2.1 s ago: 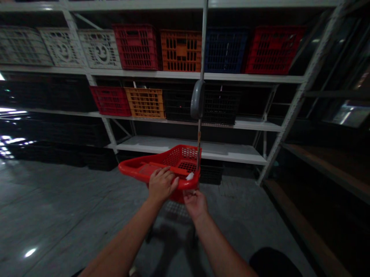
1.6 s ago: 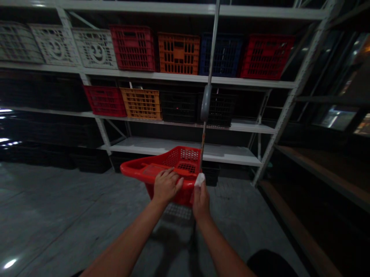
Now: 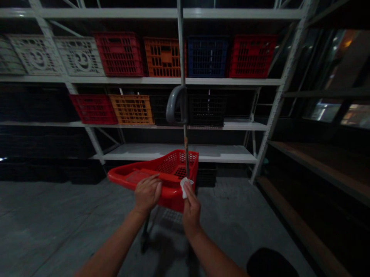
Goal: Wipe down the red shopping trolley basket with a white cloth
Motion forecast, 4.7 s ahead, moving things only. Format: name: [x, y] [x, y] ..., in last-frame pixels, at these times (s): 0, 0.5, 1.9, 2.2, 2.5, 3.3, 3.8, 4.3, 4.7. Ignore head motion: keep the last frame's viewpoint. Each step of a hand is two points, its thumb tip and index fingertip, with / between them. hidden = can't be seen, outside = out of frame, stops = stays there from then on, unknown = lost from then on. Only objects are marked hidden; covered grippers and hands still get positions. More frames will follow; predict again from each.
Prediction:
red shopping trolley: [168, 178] [165, 183] [189, 196] [194, 192] [198, 189] [194, 192] [196, 191] [194, 193] [191, 196]
white cloth: [186, 185] [186, 177] [175, 173] [178, 182] [189, 173] [181, 177] [178, 184] [171, 192] [201, 194]
left hand: [160, 183]/[163, 182] [145, 187]/[150, 186] [167, 189]/[165, 196] [168, 186]/[166, 194] [170, 185]/[167, 192] [170, 187]/[168, 193] [165, 184]/[164, 191] [161, 186]/[160, 187] [156, 186]/[151, 190]
right hand: [188, 196]/[185, 183] [189, 183]/[186, 174] [176, 169]/[177, 166] [176, 180]/[182, 178] [187, 174]/[192, 169] [180, 179]/[185, 181] [180, 183]/[182, 182] [175, 196]/[167, 189] [205, 196]/[198, 190]

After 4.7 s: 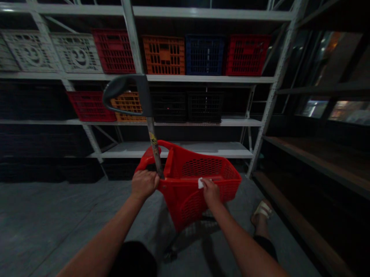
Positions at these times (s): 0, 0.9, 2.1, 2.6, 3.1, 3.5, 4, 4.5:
red shopping trolley: [192, 185] [190, 191] [184, 190] [182, 188] [185, 191] [187, 191] stops
white cloth: [201, 183] [161, 174] [158, 168] [156, 166] [158, 164] [151, 182] [203, 189] [169, 186]
left hand: [159, 175]/[154, 179] [144, 177]/[140, 184] [139, 179]/[136, 185] [139, 180]/[137, 186] [138, 179]/[137, 185] [140, 177]/[138, 183] stops
right hand: [204, 185]/[198, 180] [167, 174]/[158, 171] [161, 165]/[159, 166] [159, 168]/[157, 168] [160, 164]/[157, 166] [159, 186]/[148, 180] [213, 203]/[204, 190] [174, 197]/[169, 188]

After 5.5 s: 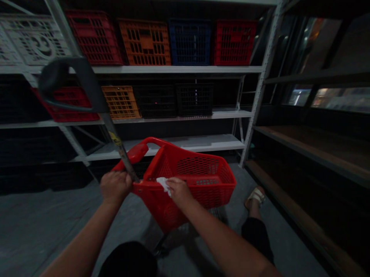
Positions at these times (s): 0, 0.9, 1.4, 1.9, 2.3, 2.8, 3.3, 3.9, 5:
white cloth: [164, 185] [197, 188] [169, 188] [159, 189] [151, 184] [231, 182] [208, 183] [190, 186] hidden
right hand: [169, 188]/[163, 186] [201, 188]/[197, 186] [175, 184]/[170, 186] [163, 187]/[160, 188] [154, 180]/[151, 181] [233, 179]/[228, 178] [214, 183]/[208, 180] [194, 184]/[187, 183] [180, 158]/[182, 159]

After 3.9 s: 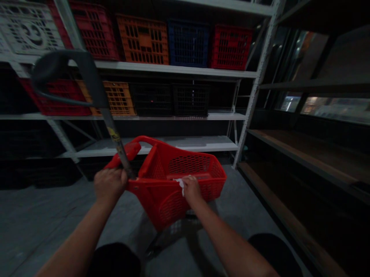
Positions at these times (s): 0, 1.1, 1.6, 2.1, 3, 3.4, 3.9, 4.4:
white cloth: [182, 185] hidden hidden [169, 248] [183, 245] [185, 263] [173, 235] [180, 204]
right hand: [186, 183]/[179, 182] [173, 157]/[175, 157] [171, 162]/[172, 163] [173, 207]/[170, 201] [200, 231]/[195, 220] [213, 237]/[209, 251] [185, 233]/[190, 206] [183, 199]/[181, 193]

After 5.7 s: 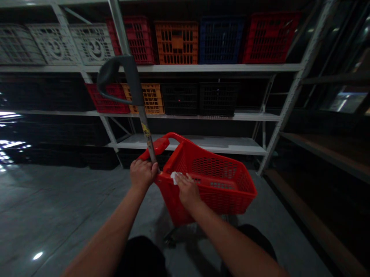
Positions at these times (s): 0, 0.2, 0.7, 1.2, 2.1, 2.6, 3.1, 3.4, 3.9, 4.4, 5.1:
red shopping trolley: [199, 180] [199, 183] [198, 178] [196, 177] [189, 174] [180, 170] stops
white cloth: [176, 178] [201, 185] [192, 177] [205, 178] [228, 187] [209, 197] [215, 193] [222, 189] [225, 187] [226, 195] [223, 192]
left hand: [156, 165]/[152, 169] [155, 164]/[151, 168] [160, 160]/[155, 164] [158, 158]/[153, 163] [177, 169]/[173, 161] [206, 185]/[199, 191] [207, 184]/[199, 188] [209, 184]/[202, 189] stops
right hand: [182, 186]/[175, 176] [205, 192]/[196, 182] [198, 186]/[190, 175] [208, 186]/[202, 176] [230, 196]/[223, 185] [222, 207]/[213, 198] [216, 210]/[210, 197] [224, 204]/[217, 192] [231, 186]/[228, 184] [226, 188]/[226, 187] [224, 191]/[220, 191]

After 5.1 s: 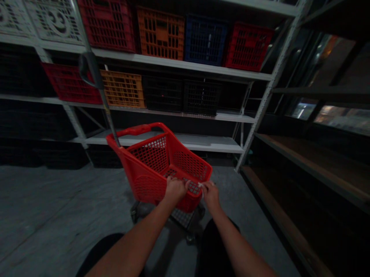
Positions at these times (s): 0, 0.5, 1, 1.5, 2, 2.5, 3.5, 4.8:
red shopping trolley: [161, 167] [160, 167] [159, 171] [161, 173] [167, 171] [168, 166] [169, 170] [169, 175]
white cloth: [201, 186] [197, 197] [208, 178] [181, 209] [206, 182] [183, 192] [186, 194] [179, 188]
left hand: [190, 181]/[183, 186] [186, 183]/[182, 188] [180, 193]/[176, 200] [175, 197]/[171, 202] [168, 192]/[166, 196] [182, 196]/[183, 192] [168, 202]/[160, 208] [159, 199]/[154, 205]
right hand: [202, 186]/[199, 186] [200, 193]/[196, 192] [210, 177]/[207, 176] [185, 213]/[178, 211] [209, 185]/[204, 184] [189, 197]/[183, 196] [191, 196]/[186, 196] [181, 192]/[176, 192]

